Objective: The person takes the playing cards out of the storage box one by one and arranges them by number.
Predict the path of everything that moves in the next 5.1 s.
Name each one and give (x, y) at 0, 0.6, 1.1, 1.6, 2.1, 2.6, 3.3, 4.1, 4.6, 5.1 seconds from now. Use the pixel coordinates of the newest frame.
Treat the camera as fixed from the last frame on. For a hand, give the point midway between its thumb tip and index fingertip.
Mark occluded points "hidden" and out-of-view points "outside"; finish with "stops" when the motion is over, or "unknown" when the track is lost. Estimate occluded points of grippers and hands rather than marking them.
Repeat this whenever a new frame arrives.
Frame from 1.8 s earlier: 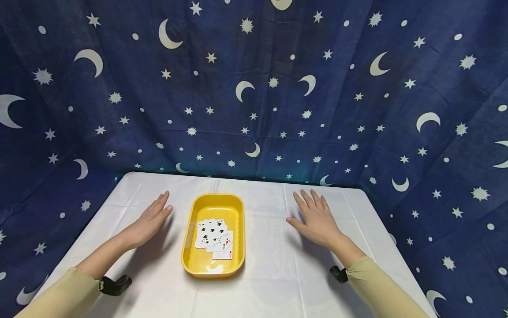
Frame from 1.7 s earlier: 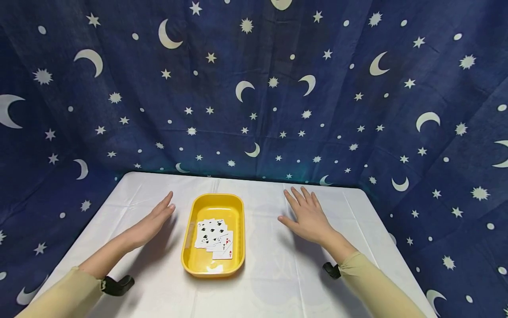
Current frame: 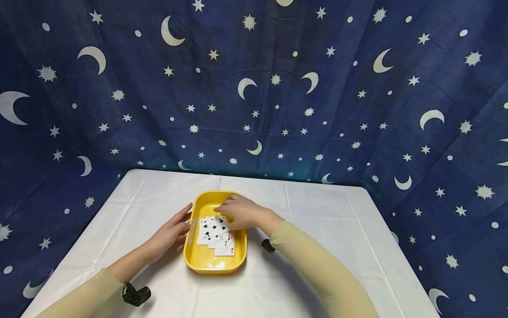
five of spades playing card: (218, 224) (218, 226) (218, 234) (216, 239) (214, 239) (220, 224) (262, 199) (287, 208) (288, 215) (287, 219)
right hand: (221, 220) (222, 227) (220, 234) (216, 237) (215, 240) (219, 227) (262, 201) (289, 209) (289, 217) (288, 221)

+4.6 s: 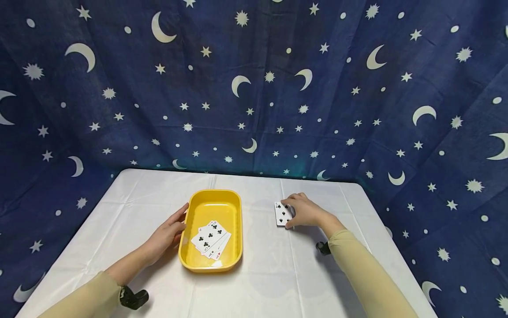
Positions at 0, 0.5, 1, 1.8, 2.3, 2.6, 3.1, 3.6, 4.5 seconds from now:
right hand: (284, 215) (283, 218) (283, 220) (283, 219) (279, 210) (272, 203) (254, 203) (229, 212) (216, 240)

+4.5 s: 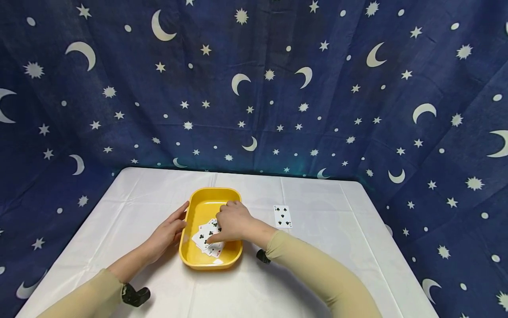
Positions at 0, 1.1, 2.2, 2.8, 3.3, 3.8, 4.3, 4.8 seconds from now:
five of clubs playing card: (210, 233) (207, 233) (211, 229) (217, 222) (237, 213) (267, 205) (289, 203) (300, 208)
right hand: (217, 238) (211, 238) (215, 233) (219, 225) (240, 213) (271, 206) (294, 204) (306, 209)

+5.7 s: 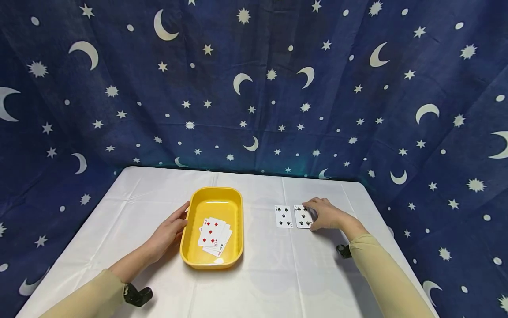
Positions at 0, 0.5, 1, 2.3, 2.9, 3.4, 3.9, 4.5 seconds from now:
right hand: (308, 217) (309, 218) (309, 218) (267, 199) (227, 214) (215, 232) (216, 238) (215, 238)

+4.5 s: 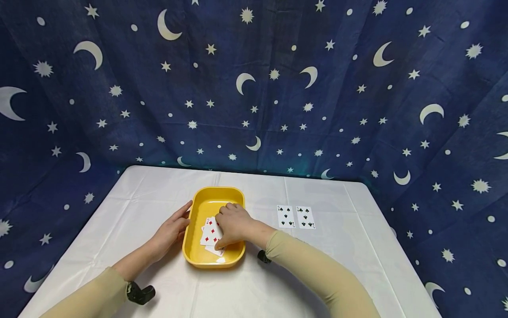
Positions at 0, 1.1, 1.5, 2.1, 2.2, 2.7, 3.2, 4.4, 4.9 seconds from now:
five of diamonds playing card: (214, 231) (216, 229) (215, 232) (217, 232) (216, 232) (218, 226) (235, 209) (322, 211) (326, 217)
right hand: (217, 237) (219, 233) (217, 236) (219, 237) (219, 237) (217, 231) (235, 212) (324, 212) (329, 219)

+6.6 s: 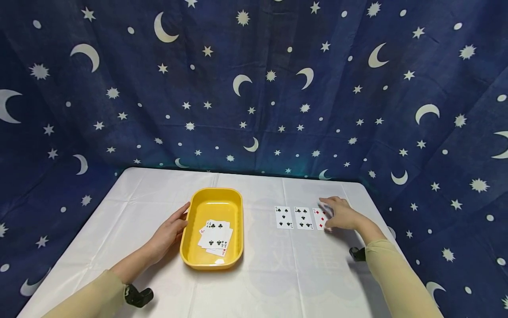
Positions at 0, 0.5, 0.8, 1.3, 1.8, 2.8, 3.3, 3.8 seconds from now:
right hand: (325, 213) (300, 195) (273, 197) (241, 208) (217, 227) (221, 240) stops

